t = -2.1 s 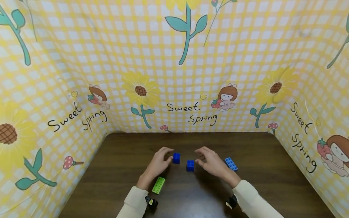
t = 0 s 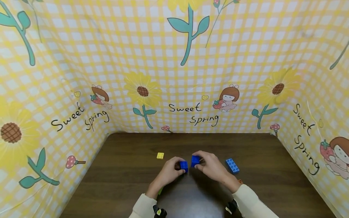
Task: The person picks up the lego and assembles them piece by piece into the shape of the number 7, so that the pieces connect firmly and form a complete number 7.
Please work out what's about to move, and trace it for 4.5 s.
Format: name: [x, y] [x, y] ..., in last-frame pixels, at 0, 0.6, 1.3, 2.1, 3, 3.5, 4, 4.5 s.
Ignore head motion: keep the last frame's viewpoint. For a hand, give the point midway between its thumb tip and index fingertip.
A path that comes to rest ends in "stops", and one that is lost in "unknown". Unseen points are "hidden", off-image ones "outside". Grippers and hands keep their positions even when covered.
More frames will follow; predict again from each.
dark blue square brick: [184, 166] [190, 175] [193, 179] stops
dark blue square brick: [195, 161] [194, 161] [194, 166] [194, 174] stops
left hand: [180, 165] [185, 174] [188, 178] stops
right hand: [187, 160] [186, 160] [186, 165] [186, 172] [186, 173] [186, 174] [186, 174] [191, 168]

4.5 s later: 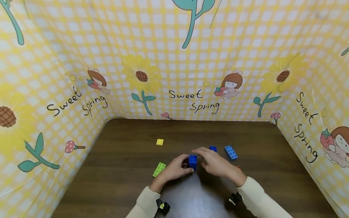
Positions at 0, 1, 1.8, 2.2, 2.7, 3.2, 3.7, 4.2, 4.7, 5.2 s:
dark blue square brick: [213, 150] [212, 154] [212, 154] [212, 154] [211, 152] [206, 150] [200, 149] [195, 150] stops
left hand: [188, 163] [190, 157] stops
right hand: [191, 156] [205, 151] [204, 153] [204, 153] [203, 150] [198, 148] [192, 149] [188, 150] stops

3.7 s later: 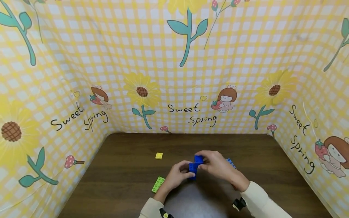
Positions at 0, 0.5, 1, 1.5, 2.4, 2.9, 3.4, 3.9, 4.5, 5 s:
lime green flat brick: [158, 185] [158, 185] [158, 185] [158, 185] [158, 185] [159, 184] [160, 183] [158, 180] [158, 178] [164, 168]
left hand: [189, 167] [189, 167] [189, 167] [189, 167] [188, 167] [180, 167] [161, 179] [155, 182] [155, 178] [163, 168]

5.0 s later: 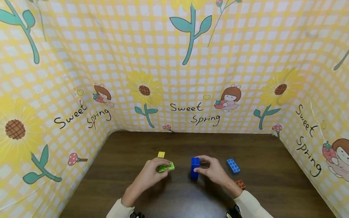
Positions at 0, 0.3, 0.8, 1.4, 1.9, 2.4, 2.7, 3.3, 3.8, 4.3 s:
lime green flat brick: [166, 167] [173, 161] [186, 157] [191, 159] stops
left hand: [165, 167] [172, 161] [184, 158] [189, 160] [190, 161] [190, 162] [190, 162] [190, 161] [188, 157] [160, 147]
right hand: [188, 163] [188, 163] [188, 163] [188, 163] [188, 163] [187, 163] [187, 164] [187, 164] [190, 161] [210, 154]

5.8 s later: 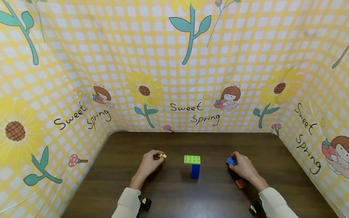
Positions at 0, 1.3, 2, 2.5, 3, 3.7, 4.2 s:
small yellow brick: [163, 156] [182, 152] [192, 156] [193, 157] [194, 159] [192, 159] [191, 160]
light blue long brick: [231, 162] [211, 151] [200, 152] [200, 154] [199, 156] [197, 157] [196, 157]
left hand: [158, 155] [177, 151] [186, 156] [186, 156] [187, 156] [185, 157] [184, 158]
right hand: [223, 160] [201, 149] [190, 151] [191, 152] [188, 156] [185, 156] [185, 156]

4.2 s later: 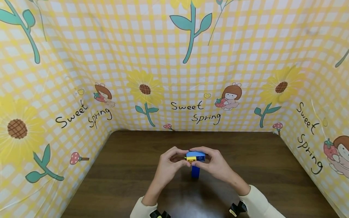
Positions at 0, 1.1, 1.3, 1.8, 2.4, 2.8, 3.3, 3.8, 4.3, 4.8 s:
light blue long brick: [195, 156] [194, 155] [191, 154] [191, 153] [188, 153] [186, 152] [183, 150] [183, 149] [184, 151] [186, 154]
left hand: [184, 157] [182, 156] [181, 155] [182, 152] [185, 152] [183, 151] [180, 151] [179, 151] [181, 153] [182, 156]

